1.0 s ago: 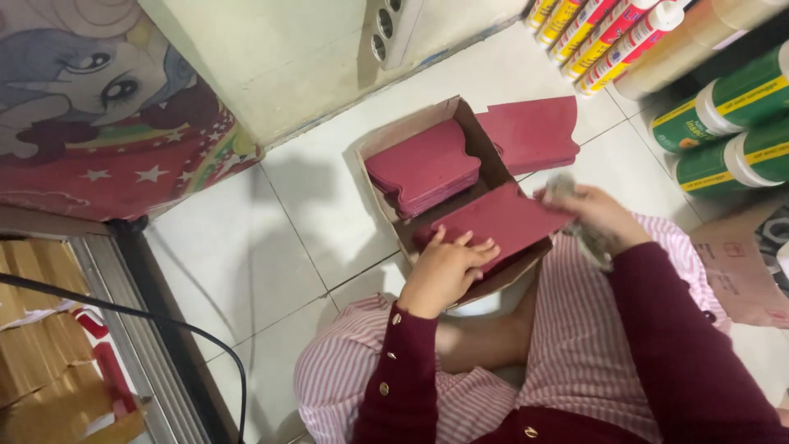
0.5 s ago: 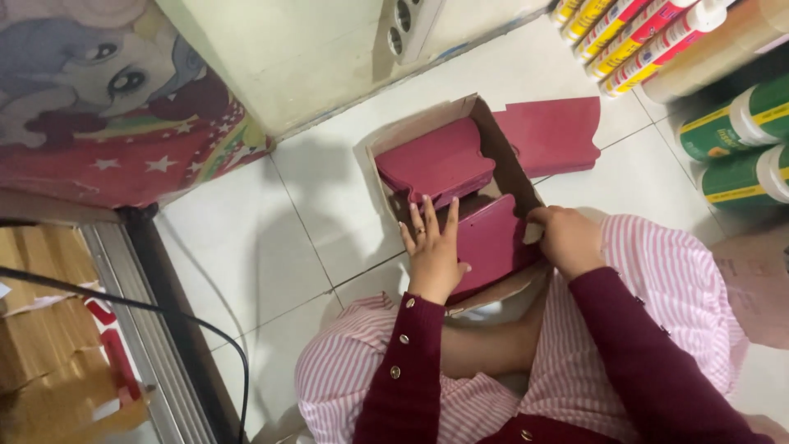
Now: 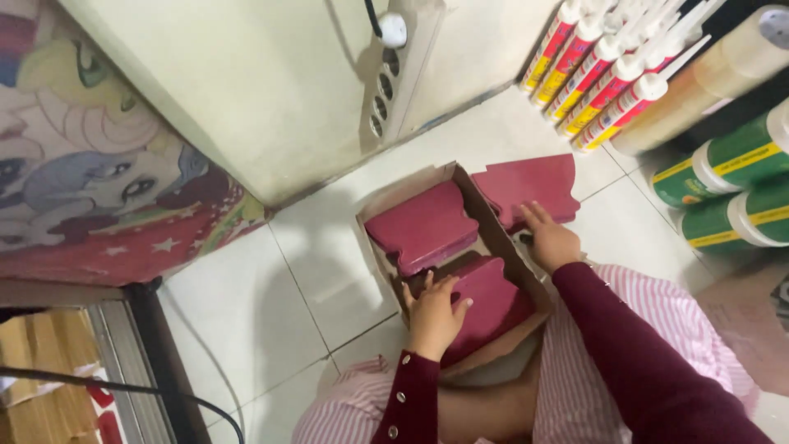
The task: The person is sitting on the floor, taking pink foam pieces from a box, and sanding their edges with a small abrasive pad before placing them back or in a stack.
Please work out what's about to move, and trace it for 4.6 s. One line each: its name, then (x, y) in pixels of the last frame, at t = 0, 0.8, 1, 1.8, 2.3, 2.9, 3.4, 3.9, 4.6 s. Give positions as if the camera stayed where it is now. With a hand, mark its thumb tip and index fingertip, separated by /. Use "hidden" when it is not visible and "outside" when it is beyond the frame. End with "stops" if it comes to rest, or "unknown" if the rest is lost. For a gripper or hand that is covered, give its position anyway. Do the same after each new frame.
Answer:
dark pink plastic scraper piece: (528, 187) (493, 237) (449, 248) (423, 253) (467, 248) (462, 253) (479, 217) (441, 278) (452, 289)
small gray cloth pad: (524, 238) (522, 307) (481, 349) (423, 245) (426, 268) (415, 296) (542, 228) (498, 222) (433, 213)
left hand: (471, 301)/(457, 279) (461, 279)/(469, 262) (436, 283)/(450, 273) (376, 297)/(413, 277) (405, 287)/(452, 262) (397, 293)/(436, 269) (379, 341)/(412, 294) (369, 289)/(401, 262) (392, 280)/(433, 262)
right hand: (532, 243)/(522, 211) (518, 293)/(506, 276) (470, 329)/(460, 318) (425, 261)/(417, 212) (430, 275)/(412, 248) (414, 310)/(401, 268) (529, 187)/(538, 201) (465, 257)/(460, 224) (421, 252)/(406, 222)

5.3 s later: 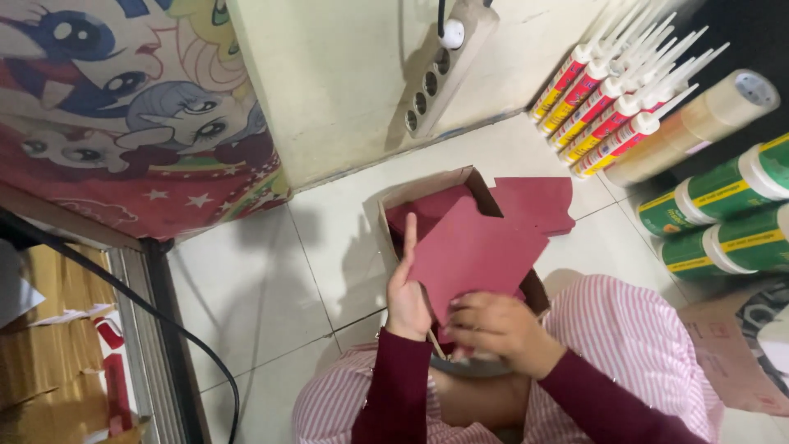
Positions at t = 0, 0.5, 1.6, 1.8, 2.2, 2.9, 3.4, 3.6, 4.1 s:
dark pink plastic scraper piece: (476, 255) (458, 268) (454, 260) (464, 260) (470, 237) (455, 233) (458, 217) (450, 238) (488, 234)
small gray cloth pad: (461, 335) (463, 225) (467, 198) (491, 214) (544, 249) (496, 231) (447, 272) (498, 208) (547, 247)
left hand: (403, 246)/(417, 214) (409, 250)/(446, 230) (399, 253)/(433, 240) (400, 254)/(435, 240) (420, 256)/(431, 250) (404, 253)/(420, 232) (403, 249)/(429, 233) (405, 250)/(428, 232) (457, 263)/(473, 247)
right hand: (455, 355)/(453, 329) (447, 250)/(462, 205) (466, 231)/(462, 195) (514, 191)/(503, 188) (546, 179)/(531, 187) (496, 247)/(490, 236) (458, 281)/(442, 273) (498, 213)/(488, 201) (550, 212)/(539, 210)

